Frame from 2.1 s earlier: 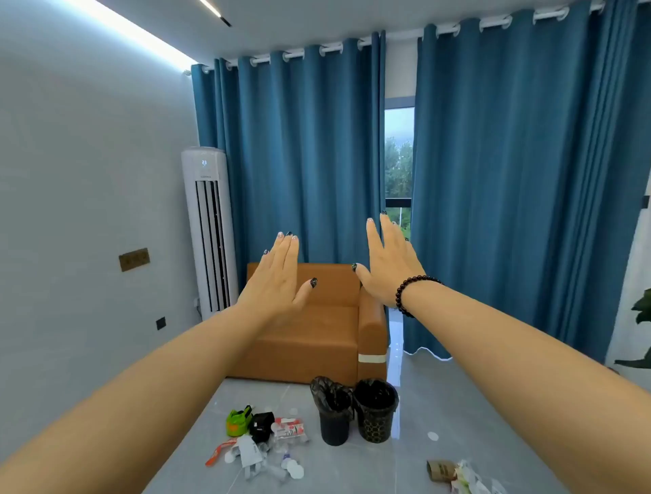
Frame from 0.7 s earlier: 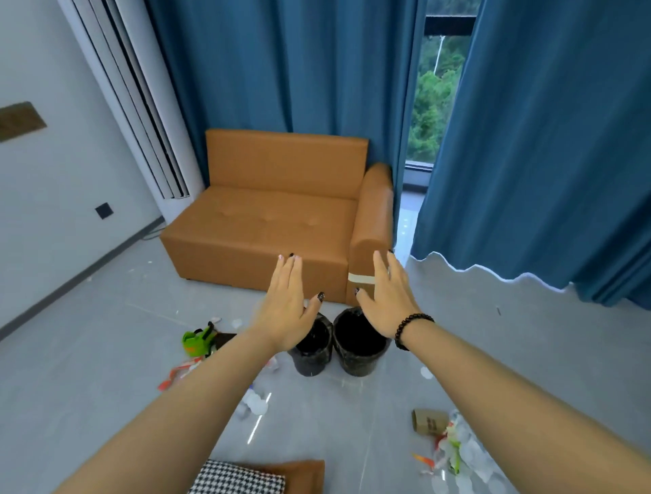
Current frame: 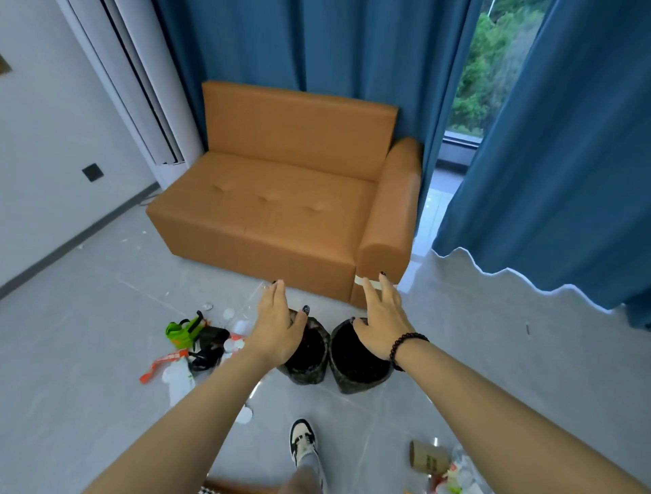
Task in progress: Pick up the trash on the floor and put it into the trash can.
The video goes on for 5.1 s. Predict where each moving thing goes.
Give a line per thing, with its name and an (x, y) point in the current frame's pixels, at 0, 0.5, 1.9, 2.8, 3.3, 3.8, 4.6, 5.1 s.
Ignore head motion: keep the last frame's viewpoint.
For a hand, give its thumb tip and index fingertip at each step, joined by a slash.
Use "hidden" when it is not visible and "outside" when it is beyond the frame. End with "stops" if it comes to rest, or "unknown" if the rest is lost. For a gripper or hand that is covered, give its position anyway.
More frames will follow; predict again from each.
small black trash can with black liner: (306, 353) (306, 353) (312, 369) (310, 332) (306, 331) (309, 327) stops
left hand: (303, 305)/(279, 279) (279, 241)/(258, 226) (280, 345)/(282, 340) (284, 323)/(271, 314) (267, 317)/(261, 317) (215, 311)/(213, 308) (210, 359)/(211, 353) (225, 359)/(224, 354)
right hand: (356, 314)/(365, 275) (317, 255)/(321, 236) (309, 327)/(306, 328) (310, 307)/(323, 299) (281, 296)/(284, 284) (247, 299)/(249, 293) (244, 343)/(251, 340) (248, 344)/(254, 344)

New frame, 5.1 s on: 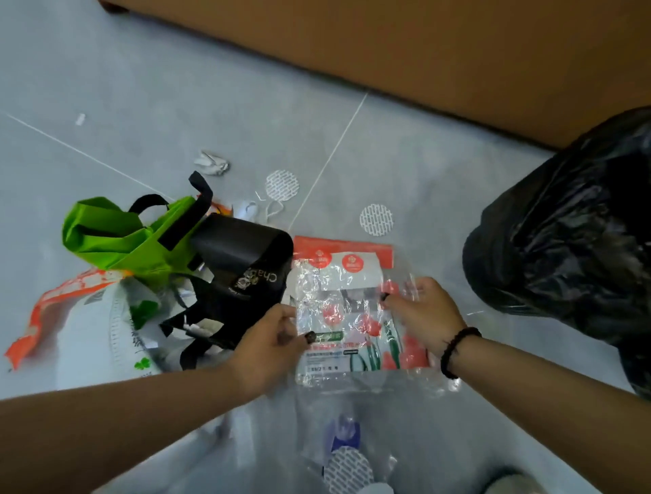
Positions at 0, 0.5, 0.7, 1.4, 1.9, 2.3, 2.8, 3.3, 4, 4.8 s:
clear plastic bag with red tulip print: (351, 314) (359, 292) (375, 346) hidden hidden hidden hidden hidden hidden hidden
left hand: (306, 337)/(302, 321) (314, 294)/(320, 286) (328, 325)/(321, 347) unknown
right hand: (380, 293)/(395, 291) (395, 277)/(402, 261) (432, 339)/(427, 322) unknown

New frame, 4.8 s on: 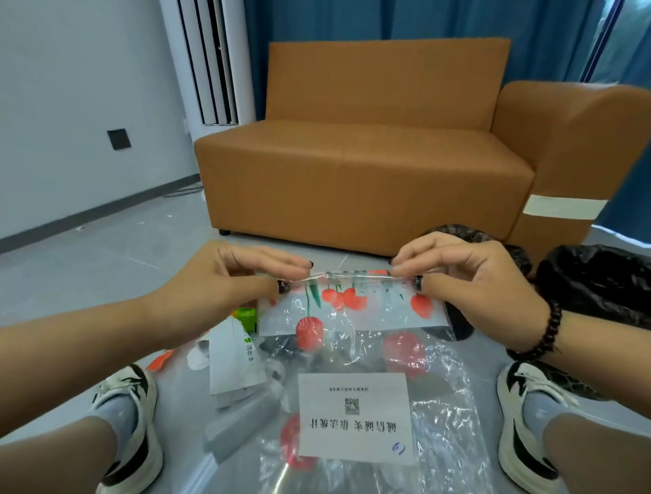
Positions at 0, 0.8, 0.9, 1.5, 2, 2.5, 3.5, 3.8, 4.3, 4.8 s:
clear plastic bag with red tulip print: (358, 372) (363, 371) (364, 370) (355, 357) (367, 349) (378, 339) (370, 332) (370, 329) (360, 330) (363, 326)
left hand: (297, 298)/(310, 279) (301, 295)/(310, 287) (301, 298)/(310, 287) (310, 308)/(314, 269) (318, 312)/(318, 287) (321, 308)/(328, 289) (328, 296)/(331, 267) (334, 293)/(329, 288) (327, 311)/(325, 289) (335, 316)/(332, 310)
right hand: (412, 284)/(395, 279) (415, 290)/(406, 281) (413, 290)/(405, 280) (413, 298)/(401, 273) (415, 289)/(407, 277) (417, 288)/(413, 278) (414, 287)/(409, 277) (416, 284)/(408, 275) (409, 301)/(389, 269) (400, 302)/(386, 276)

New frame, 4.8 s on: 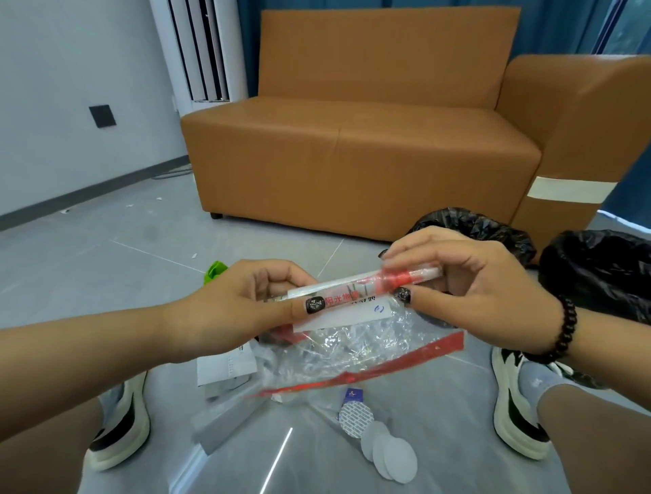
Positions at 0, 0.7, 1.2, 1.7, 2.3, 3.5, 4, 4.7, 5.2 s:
small black trash can with black liner: (468, 253) (468, 253) (468, 253) (468, 253) (468, 253) (469, 302) (473, 298) (450, 320) (450, 320)
clear plastic bag with red tulip print: (356, 321) (350, 310) (347, 306) (360, 296) (450, 233) (465, 262) (429, 286) (443, 289) (443, 289)
left hand: (324, 309)/(322, 302) (317, 316)/(324, 298) (321, 319)/(323, 321) (336, 305)/(335, 297) (420, 246)/(417, 251) (419, 296)/(413, 294) (429, 297)/(426, 298) (371, 330)/(375, 331) (317, 373)/(321, 367)
right hand: (398, 293)/(382, 264) (402, 291)/(380, 263) (398, 301)/(378, 274) (396, 279)/(387, 269) (476, 223)/(483, 198) (465, 254)/(475, 246) (430, 287)/(435, 281) (438, 258)/(449, 247) (366, 319)/(356, 316)

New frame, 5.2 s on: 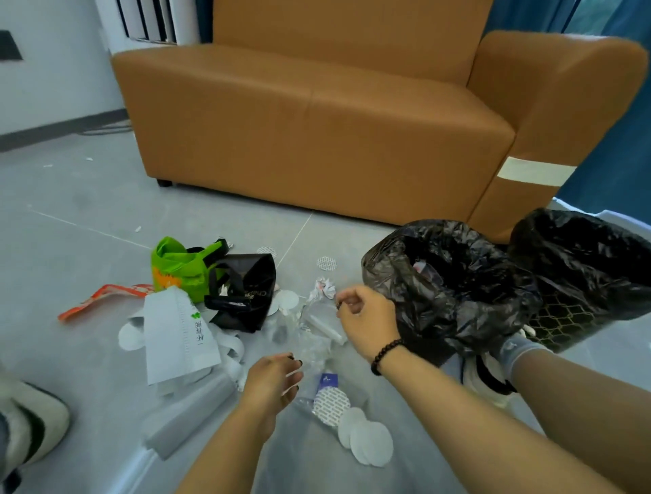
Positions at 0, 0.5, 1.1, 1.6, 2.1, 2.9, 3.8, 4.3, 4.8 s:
small black trash can with black liner: (446, 290) (446, 290) (446, 290) (446, 290) (446, 290) (446, 290) (446, 290) (446, 290) (458, 300)
small clear wrapper with orange barcode label: (368, 333) (365, 336) (338, 301) (292, 231) (311, 218) (360, 257) (372, 285) (399, 259) (447, 264)
left hand: (291, 364)/(295, 356) (279, 366)/(284, 363) (302, 329)/(310, 331) (270, 223)/(282, 220) (279, 228)/(346, 196) (344, 274)/(345, 264) (352, 316)/(321, 277) (385, 282)/(369, 254) (422, 263)/(396, 256)
right hand: (346, 304)/(336, 301) (363, 342)/(366, 333) (348, 302)/(341, 306) (340, 241)/(324, 241) (328, 206)/(330, 147) (379, 234)/(358, 226) (369, 290)/(356, 259) (408, 265)/(395, 247) (454, 254)/(451, 247)

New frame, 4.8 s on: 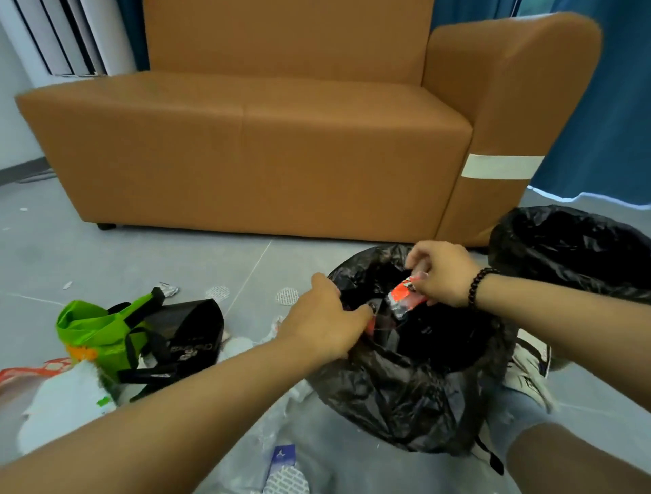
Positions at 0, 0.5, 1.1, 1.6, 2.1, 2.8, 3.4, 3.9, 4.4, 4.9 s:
small clear wrapper with orange barcode label: (405, 296) (376, 309) (375, 336) (379, 327) stops
bunch of white round pads: outside outside outside outside outside outside (396, 359) hidden hidden hidden
left hand: (369, 303)/(338, 296) (361, 323)/(338, 321) (348, 343)/(335, 338) (253, 422)/(254, 412) outside outside (292, 438)/(293, 436) (278, 451)/(282, 447) (221, 475)/(224, 476) (220, 477)/(218, 475)
right hand: (413, 281)/(408, 273) (380, 297)/(383, 286) (369, 317)/(377, 309) (352, 256)/(350, 270) (286, 449)/(280, 441) outside (392, 344)/(398, 338) (393, 291)/(395, 298) (266, 428)/(259, 430) outside/(285, 443)

